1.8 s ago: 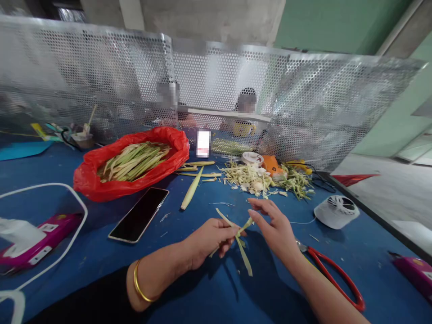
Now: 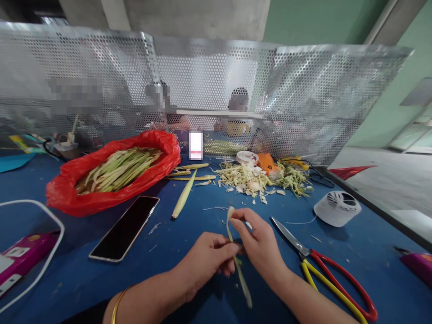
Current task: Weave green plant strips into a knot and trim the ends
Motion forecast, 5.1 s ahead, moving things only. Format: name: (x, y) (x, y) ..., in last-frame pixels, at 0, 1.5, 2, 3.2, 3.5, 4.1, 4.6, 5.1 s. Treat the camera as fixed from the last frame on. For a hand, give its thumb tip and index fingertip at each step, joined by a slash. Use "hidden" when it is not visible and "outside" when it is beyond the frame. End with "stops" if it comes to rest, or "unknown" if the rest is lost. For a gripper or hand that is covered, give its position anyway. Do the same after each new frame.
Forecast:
pale green woven plant strips: (236, 249) (218, 218) (222, 224) (229, 249) (227, 246) (232, 248) (233, 249) (228, 236)
left hand: (241, 243)/(237, 262) (224, 224)/(226, 215) (227, 221)/(226, 220) (236, 246)/(237, 255) (238, 249)/(237, 267) (242, 239)/(242, 257) (240, 238)/(241, 254) (233, 223)/(236, 238)
right hand: (235, 220)/(232, 222) (237, 232)/(235, 223) (232, 238)/(232, 252) (234, 219)/(235, 224) (225, 237)/(225, 244) (235, 221)/(233, 224) (234, 217)/(237, 228) (247, 202)/(241, 207)

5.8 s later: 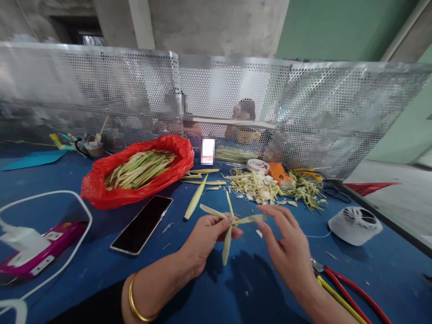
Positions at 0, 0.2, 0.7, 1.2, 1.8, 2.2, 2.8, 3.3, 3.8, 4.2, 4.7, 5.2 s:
pale green woven plant strips: (232, 222) (233, 217) (234, 221) (237, 229) (233, 226) (235, 235) (238, 244) (240, 220) (233, 228) (231, 227) (240, 241) (243, 255)
left hand: (238, 219)/(239, 223) (239, 221)/(238, 213) (237, 224)/(235, 218) (241, 226)/(243, 226) (240, 224)/(242, 223) (246, 232)/(242, 234) (247, 245)/(247, 250) (241, 236)/(246, 213) (241, 227)/(239, 223) (236, 224)/(237, 220) (247, 241)/(251, 244) (251, 253)/(253, 267)
right hand: (261, 223)/(256, 218) (241, 240)/(239, 244) (235, 247)/(240, 265) (247, 230)/(240, 234) (246, 228)/(239, 228) (251, 225)/(249, 231) (247, 228)/(244, 231) (242, 228)/(246, 244) (241, 235)/(245, 247) (239, 239)/(243, 251) (243, 228)/(248, 240) (247, 229)/(245, 218)

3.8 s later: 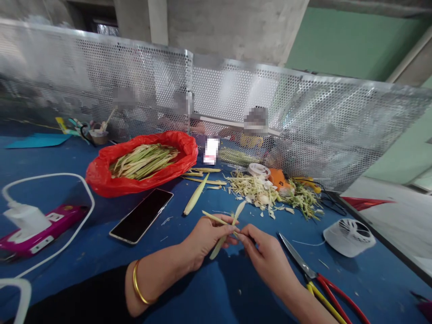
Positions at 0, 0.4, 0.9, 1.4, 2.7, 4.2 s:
pale green woven plant strips: (232, 227) (230, 226) (238, 240) (240, 254) (234, 232) (235, 232)
left hand: (240, 226)/(238, 223) (235, 223)/(236, 220) (246, 241)/(248, 244) (248, 252)/(249, 267) (242, 228)/(243, 225) (241, 233)/(240, 233)
right hand: (240, 234)/(242, 247) (237, 238)/(239, 251) (242, 227)/(246, 240) (246, 229)/(245, 218) (236, 243)/(227, 241) (247, 236)/(237, 238)

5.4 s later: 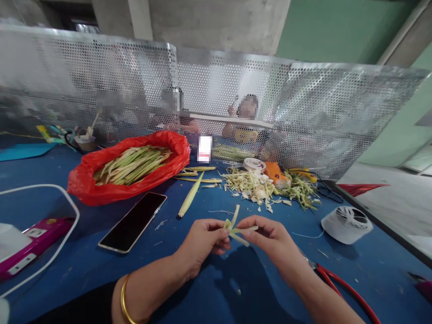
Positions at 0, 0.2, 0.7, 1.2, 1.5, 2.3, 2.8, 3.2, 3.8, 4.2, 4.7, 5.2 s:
pale green woven plant strips: (230, 229) (233, 231) (232, 230) (233, 233) (233, 229) (234, 229) (233, 230) (234, 236) (239, 248) (239, 242) (238, 245) (241, 259)
left hand: (231, 229)/(233, 230) (233, 233)/(235, 234) (234, 234)/(228, 233) (234, 239)/(231, 239) (231, 236)/(228, 236) (231, 235)/(229, 234) (231, 239)/(230, 230) (232, 242)/(240, 234) (235, 250)/(234, 238) (237, 244)/(240, 241) (242, 251)/(245, 256) (250, 264)/(244, 274)
right hand: (241, 230)/(238, 232) (244, 225)/(239, 228) (235, 231)/(236, 239) (236, 232)/(240, 241) (235, 233)/(236, 233) (241, 234)/(237, 237) (241, 234)/(240, 227) (240, 235)/(237, 227) (236, 234)/(242, 243) (238, 226)/(243, 238) stops

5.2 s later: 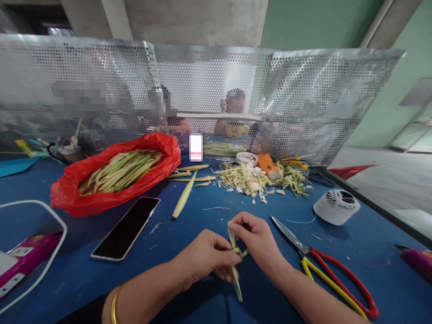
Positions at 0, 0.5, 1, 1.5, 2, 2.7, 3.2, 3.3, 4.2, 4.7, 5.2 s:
pale green woven plant strips: (236, 253) (226, 230) (215, 208) (220, 214) (221, 216) (222, 224) (219, 220) (221, 222) (223, 231) (227, 238) (231, 247)
left hand: (244, 257)/(239, 268) (233, 230)/(232, 239) (221, 214)/(224, 209) (225, 222)/(228, 222) (225, 222)/(227, 222) (226, 226)/(228, 226) (221, 224)/(224, 216) (225, 226)/(226, 222) (228, 218)/(229, 235) (235, 243)/(233, 245) (239, 244)/(240, 256)
right hand: (229, 225)/(234, 233) (228, 221)/(234, 234) (227, 219)/(228, 222) (216, 232)/(213, 234) (217, 233)/(215, 235) (212, 242)/(216, 258) (224, 227)/(230, 235) (225, 229)/(234, 244) (230, 219)/(235, 232) (231, 219)/(237, 232) (226, 229)/(230, 237)

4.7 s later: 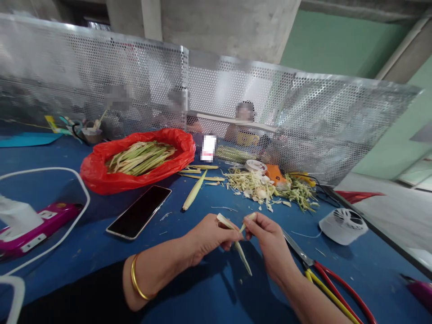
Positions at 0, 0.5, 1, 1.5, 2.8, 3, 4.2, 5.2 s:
pale green woven plant strips: (238, 233) (241, 242) (245, 248) (237, 226) (238, 230) (241, 236) (236, 213) (235, 216)
left hand: (246, 238)/(243, 241) (250, 240)/(249, 252) (249, 248)/(253, 260) (244, 213)/(246, 229) (248, 225)/(244, 237) (247, 235)/(246, 245) (245, 217)/(242, 209) (237, 215)/(238, 212)
right hand: (244, 216)/(248, 230) (238, 224)/(240, 232) (243, 222)/(246, 229) (256, 209)/(250, 210) (246, 216)/(251, 231) (246, 217)/(253, 231) (233, 227)/(231, 241) (241, 224)/(242, 233)

